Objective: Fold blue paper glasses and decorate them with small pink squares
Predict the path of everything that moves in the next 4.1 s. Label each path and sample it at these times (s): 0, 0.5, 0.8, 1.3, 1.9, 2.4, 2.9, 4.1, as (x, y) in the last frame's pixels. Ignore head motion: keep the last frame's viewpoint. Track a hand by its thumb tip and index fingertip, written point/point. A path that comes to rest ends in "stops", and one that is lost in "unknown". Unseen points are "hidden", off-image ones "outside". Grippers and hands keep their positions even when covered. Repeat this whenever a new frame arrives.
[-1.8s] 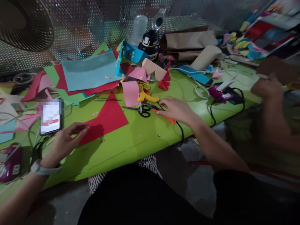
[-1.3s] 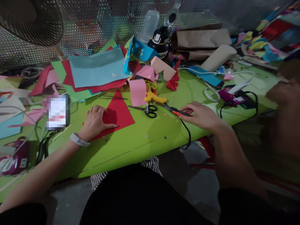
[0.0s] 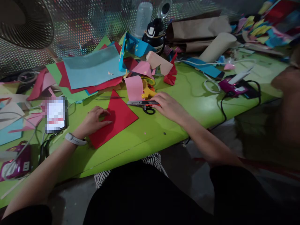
orange utility knife: (146, 103) (150, 111) (147, 115) (149, 119) (149, 122) (145, 124) (139, 126) (131, 131)
left hand: (112, 121)/(109, 115) (110, 122)/(111, 115) (120, 146)/(123, 126) stops
right hand: (152, 105)/(148, 103) (151, 113)/(148, 110) (150, 117)/(146, 115) (152, 120)/(146, 118) (152, 124)/(146, 122) (150, 126)/(145, 124) (146, 128)/(140, 127) (138, 133)/(131, 131)

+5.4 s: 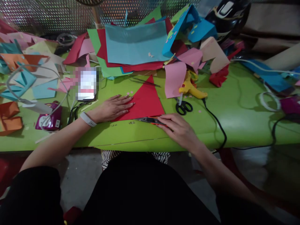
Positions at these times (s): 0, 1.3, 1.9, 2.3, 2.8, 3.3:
red paper folded into a triangle: (145, 103) (145, 102) (144, 103) (141, 101) (140, 107) (140, 107)
orange utility knife: (153, 121) (141, 122) (130, 131) (163, 118) (170, 119) (170, 119)
pink paper rectangle: (175, 79) (175, 79) (175, 79) (175, 79) (236, 67) (234, 64)
red paper strip: hidden hidden hidden hidden (135, 90) (146, 80)
left hand: (126, 112)/(135, 105) (126, 113)/(134, 106) (125, 112)/(133, 104) (125, 109)/(131, 94) (128, 91)/(126, 84) (139, 84)/(134, 81)
right hand: (160, 125)/(155, 120) (146, 126)/(139, 122) (142, 131)/(136, 129) (180, 122)/(175, 118) (221, 77)/(250, 58) (234, 63)/(239, 59)

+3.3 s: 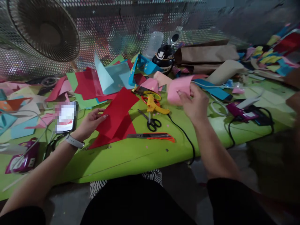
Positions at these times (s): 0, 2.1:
pink paper rectangle: (179, 91) (99, 94)
red paper strip: (116, 111) (53, 90)
left hand: (110, 116)/(107, 113) (44, 80)/(44, 82)
right hand: (176, 92)/(179, 88) (91, 87)/(93, 92)

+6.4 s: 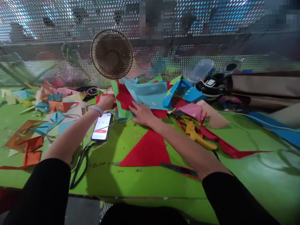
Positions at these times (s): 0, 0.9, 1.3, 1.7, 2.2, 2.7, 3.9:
red paper folded into a triangle: (148, 152) (148, 152) (155, 149) (153, 148) (151, 163) (153, 164) (154, 159)
metal tweezers: hidden (162, 136) (162, 136) (162, 136) (162, 136) (155, 127) (155, 124)
right hand: (132, 117)/(129, 106) (169, 148)/(162, 138) (179, 165)/(170, 158) (175, 164)/(167, 152) (167, 173)/(156, 163) (165, 131)/(164, 130) (155, 177)/(151, 174)

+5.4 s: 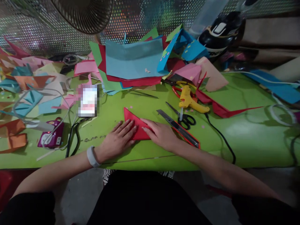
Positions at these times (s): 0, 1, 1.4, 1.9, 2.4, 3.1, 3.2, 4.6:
red paper folded into a triangle: (137, 127) (136, 125) (135, 125) (135, 125) (139, 125) (136, 120) (136, 120) (137, 126)
left hand: (135, 141)/(139, 126) (133, 140)/(138, 127) (133, 140)/(137, 128) (134, 140)/(137, 127) (135, 140)/(137, 126) (135, 139)/(143, 125) (135, 139)/(144, 125) (145, 159)/(144, 134)
right hand: (145, 128)/(139, 119) (144, 126)/(138, 120) (143, 126)/(138, 120) (144, 125)/(139, 120) (150, 120)/(146, 113) (137, 153)/(137, 129) (139, 154)/(139, 129) (149, 160)/(149, 131)

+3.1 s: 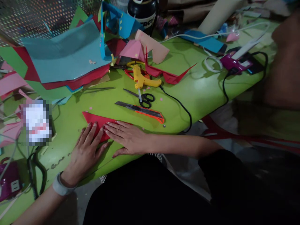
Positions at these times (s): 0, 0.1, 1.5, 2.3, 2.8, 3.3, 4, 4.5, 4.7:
red paper folded into a triangle: (99, 124) (99, 125) (102, 130) (102, 129) (104, 129) (100, 134) (44, 127) (40, 130) (45, 130)
left hand: (106, 143)/(106, 127) (106, 143)/(107, 127) (123, 157)/(111, 136) (122, 155)/(110, 137) (113, 157)/(101, 137) (98, 152)/(101, 149) (51, 149)/(53, 142) (50, 148)/(51, 143) (55, 146)/(56, 141)
right hand: (112, 157)/(105, 132) (114, 157)/(106, 131) (126, 157)/(115, 130) (126, 158)/(119, 132) (131, 155)/(124, 130) (128, 148)/(121, 128) (116, 178)/(97, 159) (95, 153)/(84, 133) (82, 143)/(78, 123)

